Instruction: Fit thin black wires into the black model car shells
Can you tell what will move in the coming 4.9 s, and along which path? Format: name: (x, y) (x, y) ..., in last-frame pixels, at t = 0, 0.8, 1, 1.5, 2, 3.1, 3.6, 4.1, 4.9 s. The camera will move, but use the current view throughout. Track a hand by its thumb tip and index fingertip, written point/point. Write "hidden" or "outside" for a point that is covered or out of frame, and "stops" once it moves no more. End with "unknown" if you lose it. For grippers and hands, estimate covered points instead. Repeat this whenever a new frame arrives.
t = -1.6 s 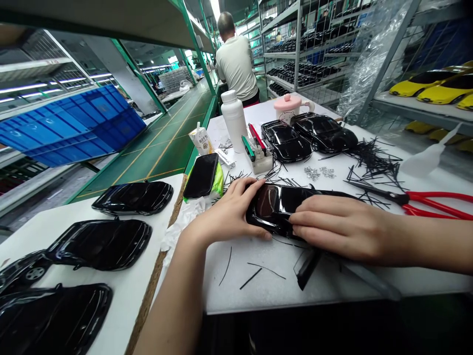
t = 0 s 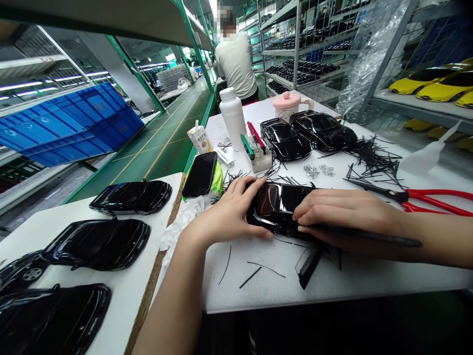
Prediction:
black tweezers: (358, 234) (352, 209) (365, 227) (358, 259) (343, 194) (372, 235) (371, 244) (377, 246) (367, 249)
left hand: (273, 238)/(266, 178) (274, 226)/(293, 176) (274, 226)/(292, 176) (273, 225)/(292, 178) (275, 226)/(295, 180) (274, 214)/(292, 176) (278, 223)/(304, 184) (276, 221)/(298, 186) (278, 223)/(299, 189)
right hand: (308, 229)/(307, 235) (307, 222)/(307, 227) (313, 229)/(308, 233) (317, 236)/(306, 245) (304, 219)/(307, 223) (314, 231)/(309, 232) (316, 230)/(308, 238) (318, 232)/(310, 236) (318, 230)/(306, 239)

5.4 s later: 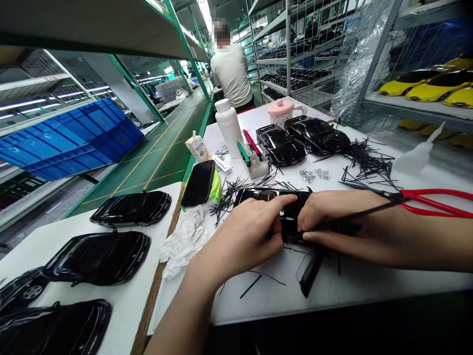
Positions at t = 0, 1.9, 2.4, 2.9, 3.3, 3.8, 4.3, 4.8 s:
black tweezers: (347, 216) (369, 232) (374, 223) (380, 213) stops
left hand: (277, 230)/(297, 202) (257, 238)/(262, 219) (246, 250)/(239, 238) (263, 248)/(255, 236) (262, 229)/(263, 214) (272, 213)/(275, 205) (275, 214)/(279, 207) (281, 204)/(278, 199)
right hand: (309, 234)/(309, 243) (363, 240)/(337, 232) (356, 208)/(372, 209) (271, 229)/(272, 236) (303, 220)/(302, 233) (313, 160)/(310, 166) (313, 169)/(313, 173) (307, 165)/(308, 172)

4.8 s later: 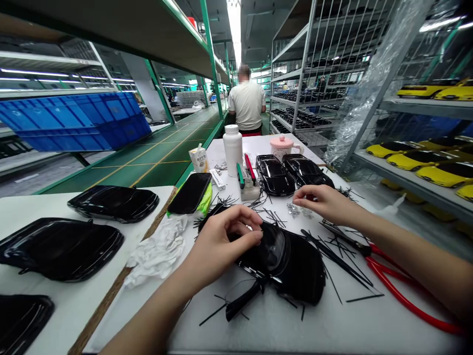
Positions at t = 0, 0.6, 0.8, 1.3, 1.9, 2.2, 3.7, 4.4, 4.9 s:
thin black wire: hidden (278, 241) (279, 242) (280, 244) (279, 251) (267, 251) (248, 251) (247, 263) hidden
left hand: (263, 234)/(262, 229) (274, 244)/(270, 239) (275, 245)/(273, 241) (276, 248)/(275, 244) (272, 253)/(274, 250) (236, 252)/(240, 250) (243, 255)/(241, 259) (239, 256)/(240, 252) (246, 255)/(240, 246)
right hand: (295, 202)/(295, 208) (283, 243)/(287, 251) (283, 241)/(287, 252) (281, 247)/(285, 248) (283, 251)/(287, 260) (283, 254)/(291, 262) (261, 255)/(249, 252) (261, 265)/(252, 269) unknown

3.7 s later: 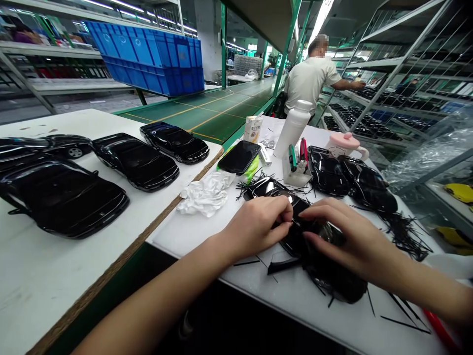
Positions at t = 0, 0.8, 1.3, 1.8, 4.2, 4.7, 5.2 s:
red-handled scissors: (433, 323) (433, 323) (433, 323) (433, 323) (358, 264) (356, 262) (389, 274)
thin black wire: (296, 222) (290, 232) hidden hidden (298, 220) (297, 219) hidden
left hand: (288, 223)/(288, 225) (282, 223)/(285, 220) (287, 225)/(285, 215) (285, 226)/(293, 225) (293, 222)/(273, 215) (294, 221)/(271, 214) (292, 214)/(271, 214)
right hand: (310, 230)/(300, 222) (307, 238)/(296, 238) unknown

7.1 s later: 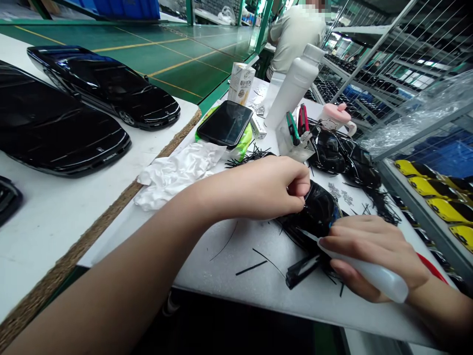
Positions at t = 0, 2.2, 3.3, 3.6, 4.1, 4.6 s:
translucent glue squeeze bottle: (370, 271) hidden outside stops
thin black wire: hidden hidden hidden (327, 207) (340, 213) (342, 212)
left hand: (293, 203)/(296, 207) (304, 205)/(296, 197) (317, 204)/(303, 189) (321, 203)/(305, 186) (335, 217)/(309, 196) (334, 217)/(306, 196)
right hand: (329, 256)/(319, 259) (381, 260)/(387, 250) (330, 228)/(335, 238) (361, 238)/(371, 245) (389, 228)/(410, 237) (391, 227)/(408, 234)

